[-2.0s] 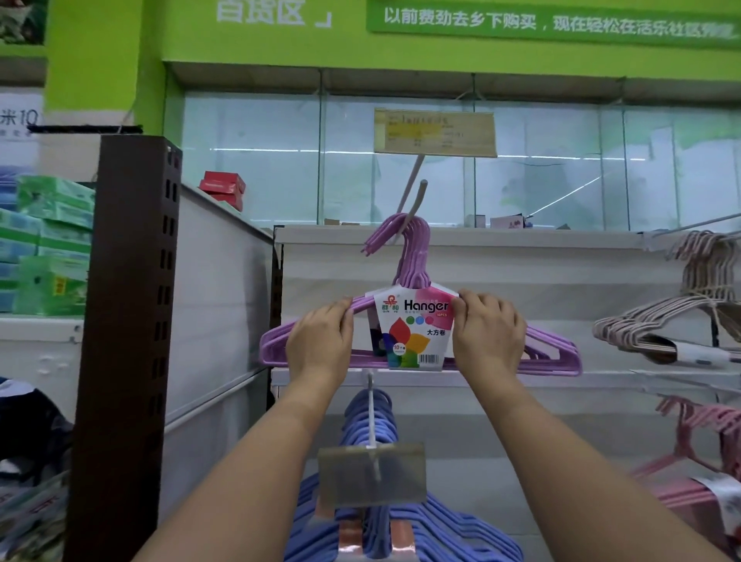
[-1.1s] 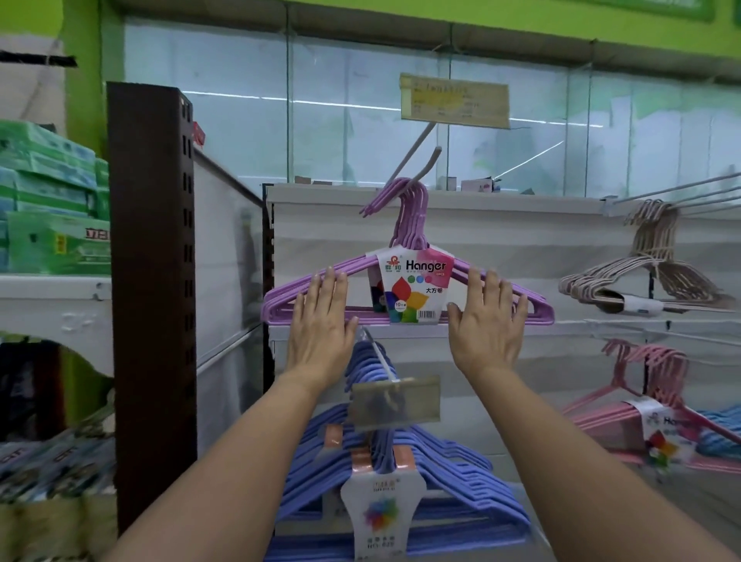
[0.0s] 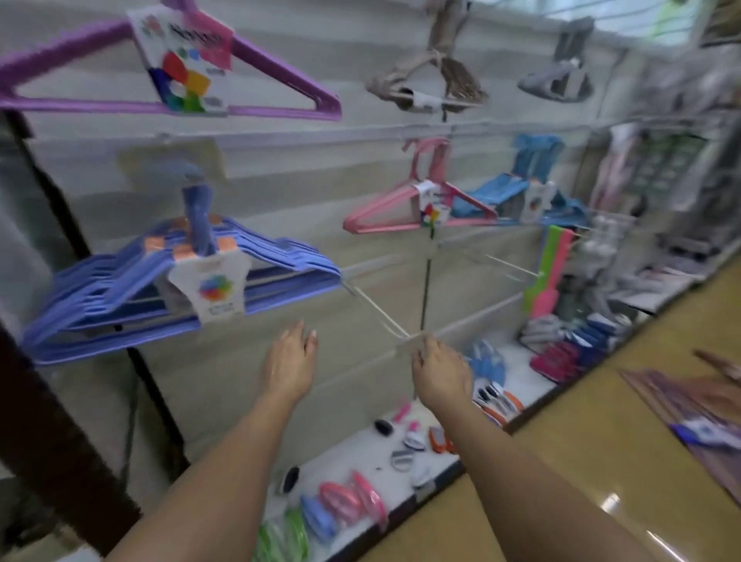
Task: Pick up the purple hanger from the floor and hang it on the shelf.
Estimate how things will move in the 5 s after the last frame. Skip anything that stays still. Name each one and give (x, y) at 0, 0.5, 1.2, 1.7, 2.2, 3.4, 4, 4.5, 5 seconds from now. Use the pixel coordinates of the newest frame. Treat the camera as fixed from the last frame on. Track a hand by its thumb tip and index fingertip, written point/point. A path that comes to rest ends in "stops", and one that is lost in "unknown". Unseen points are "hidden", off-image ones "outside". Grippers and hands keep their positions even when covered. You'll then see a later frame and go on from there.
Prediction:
left hand: (310, 333)/(298, 323) (478, 405)/(477, 417) (736, 454)/(708, 437) outside outside outside outside (728, 369)/(716, 370) (708, 411)/(699, 410)
right hand: (419, 349)/(426, 340) (557, 465)/(573, 462) outside outside outside outside outside outside (730, 434)/(732, 439)

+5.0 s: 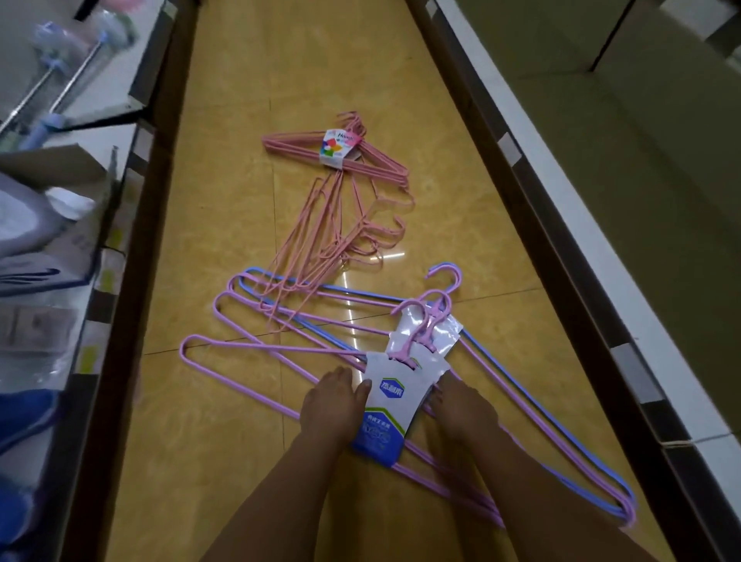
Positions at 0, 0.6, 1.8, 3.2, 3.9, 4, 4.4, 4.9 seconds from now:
wide purple hanger pack with blue-white label: (391, 403) (391, 411) (402, 240) hidden hidden hidden hidden hidden
left hand: (366, 377)/(351, 368) (375, 367)/(366, 345) outside/(179, 74) unknown
right hand: (429, 390)/(432, 382) (416, 380)/(422, 399) outside/(596, 9) unknown

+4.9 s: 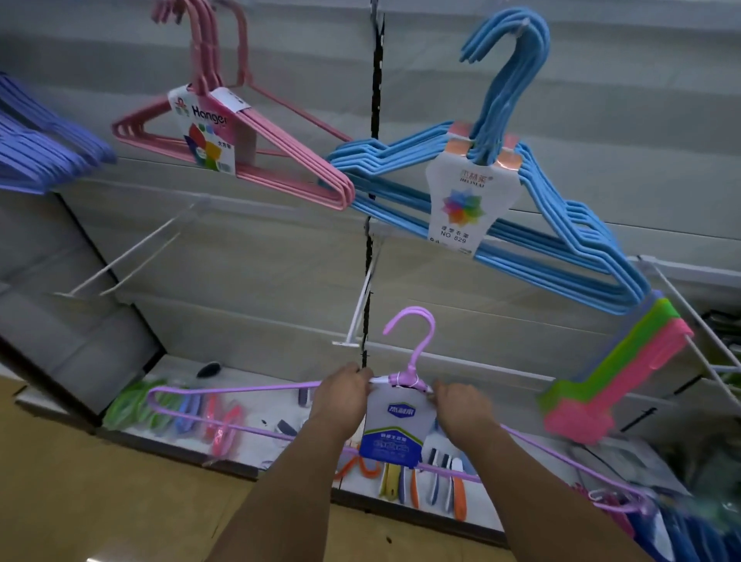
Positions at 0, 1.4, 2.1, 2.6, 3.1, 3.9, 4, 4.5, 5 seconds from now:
wide purple hanger pack with blue-white label: (397, 423) (375, 339) (381, 322) (383, 321) (383, 321) (383, 321) (383, 321) hidden hidden
left hand: (368, 376)/(368, 374) (350, 305)/(356, 299) (354, 292)/(358, 281) (351, 301)/(349, 287) (395, 346)/(389, 333) outside outside outside outside
right hand: (439, 395)/(437, 387) (399, 315)/(402, 313) (397, 298)/(404, 302) (412, 309)/(423, 307) (479, 369)/(494, 370) outside outside unknown

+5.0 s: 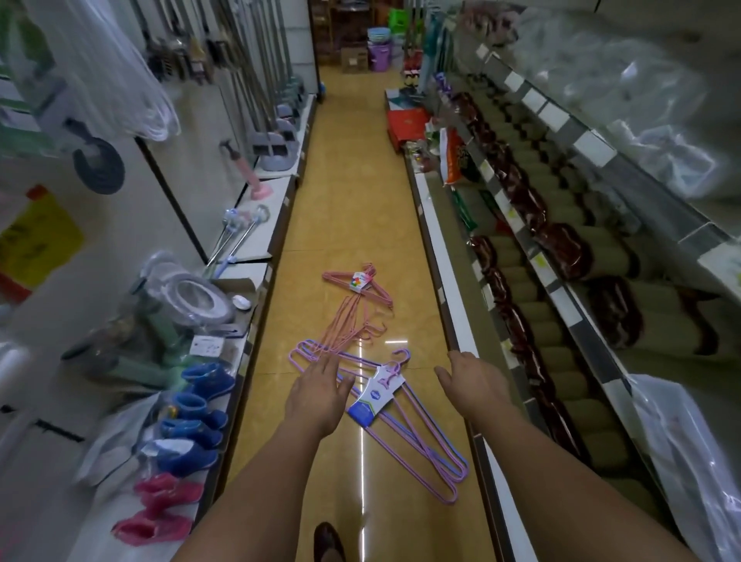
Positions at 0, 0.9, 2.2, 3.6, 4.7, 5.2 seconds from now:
wide purple hanger pack with blue-white label: (374, 397) (374, 397) (372, 398) (333, 360) (186, 447) outside
left hand: (350, 371)/(337, 349) (356, 369)/(348, 361) (363, 392)/(363, 380) (304, 354)/(310, 348) (116, 470)/(114, 467) outside
right hand: (436, 361)/(448, 360) (405, 362)/(413, 365) (383, 391)/(384, 398) (355, 347)/(349, 344) (198, 376)/(183, 378) outside

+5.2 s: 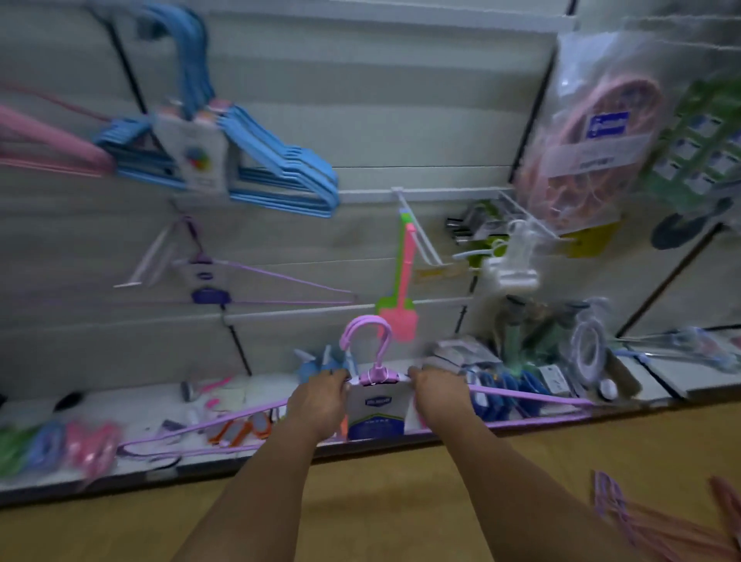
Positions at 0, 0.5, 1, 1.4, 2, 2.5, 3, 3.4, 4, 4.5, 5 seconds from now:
wide purple hanger pack with blue-white label: (377, 409) (279, 393) (249, 343) (218, 320) (199, 321) (206, 303) (209, 289) (215, 288) (208, 297) stops
left hand: (347, 379)/(349, 375) (218, 368)/(230, 365) (187, 326)/(207, 311) (164, 301)/(171, 302) (145, 298)/(161, 288) (153, 290)/(167, 281) (159, 280)/(172, 260) (164, 283)/(181, 258) (174, 273)/(176, 257) (216, 312)/(212, 297) (374, 372)/(375, 346)
right hand: (426, 383)/(412, 370) (314, 358)/(309, 354) (280, 314)/(278, 309) (245, 294)/(242, 289) (226, 293)/(226, 292) (232, 281)/(233, 274) (227, 276)/(228, 252) (231, 273)/(235, 261) (217, 277)/(234, 260) (277, 320)/(299, 309) (431, 416)/(461, 409)

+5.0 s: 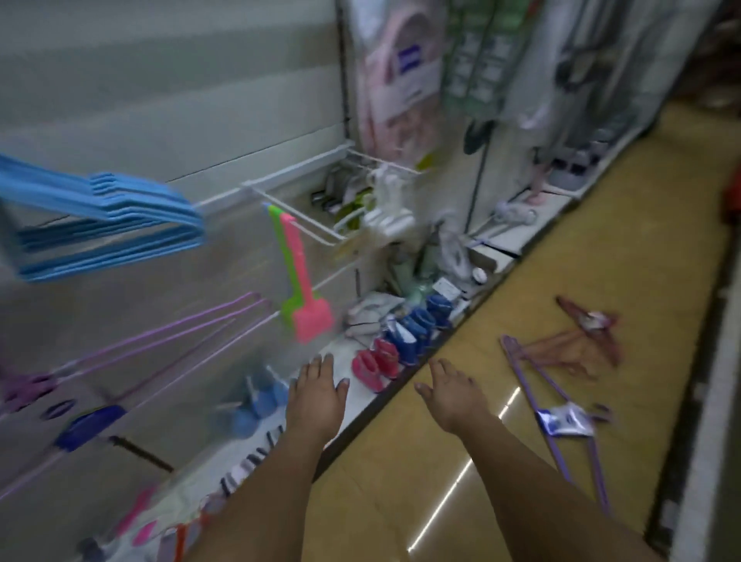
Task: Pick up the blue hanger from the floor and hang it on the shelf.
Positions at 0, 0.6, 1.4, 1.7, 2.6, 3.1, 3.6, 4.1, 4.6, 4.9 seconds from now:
wide purple hanger pack with blue-white label: (564, 421) (564, 421) (564, 421) (564, 421) (564, 421) (572, 426) (566, 420) (569, 415) (587, 381) (614, 327)
left hand: (344, 373)/(327, 349) (546, 348)/(536, 323) (626, 323)/(616, 308) (647, 334)/(635, 320) (578, 399)/(574, 390) (572, 418)/(574, 408) (568, 399)/(570, 393) (567, 394)/(565, 397) (576, 358)/(576, 361) (583, 317)/(593, 312)
right hand: (416, 378)/(431, 355) (636, 396)/(655, 395) (710, 366)/(728, 371) (723, 370)/(738, 375) (609, 424)/(616, 430) (586, 434)/(588, 438) (578, 425)/(578, 429) (580, 425)/(588, 422) (606, 388)/(612, 385) (642, 331)/(638, 330)

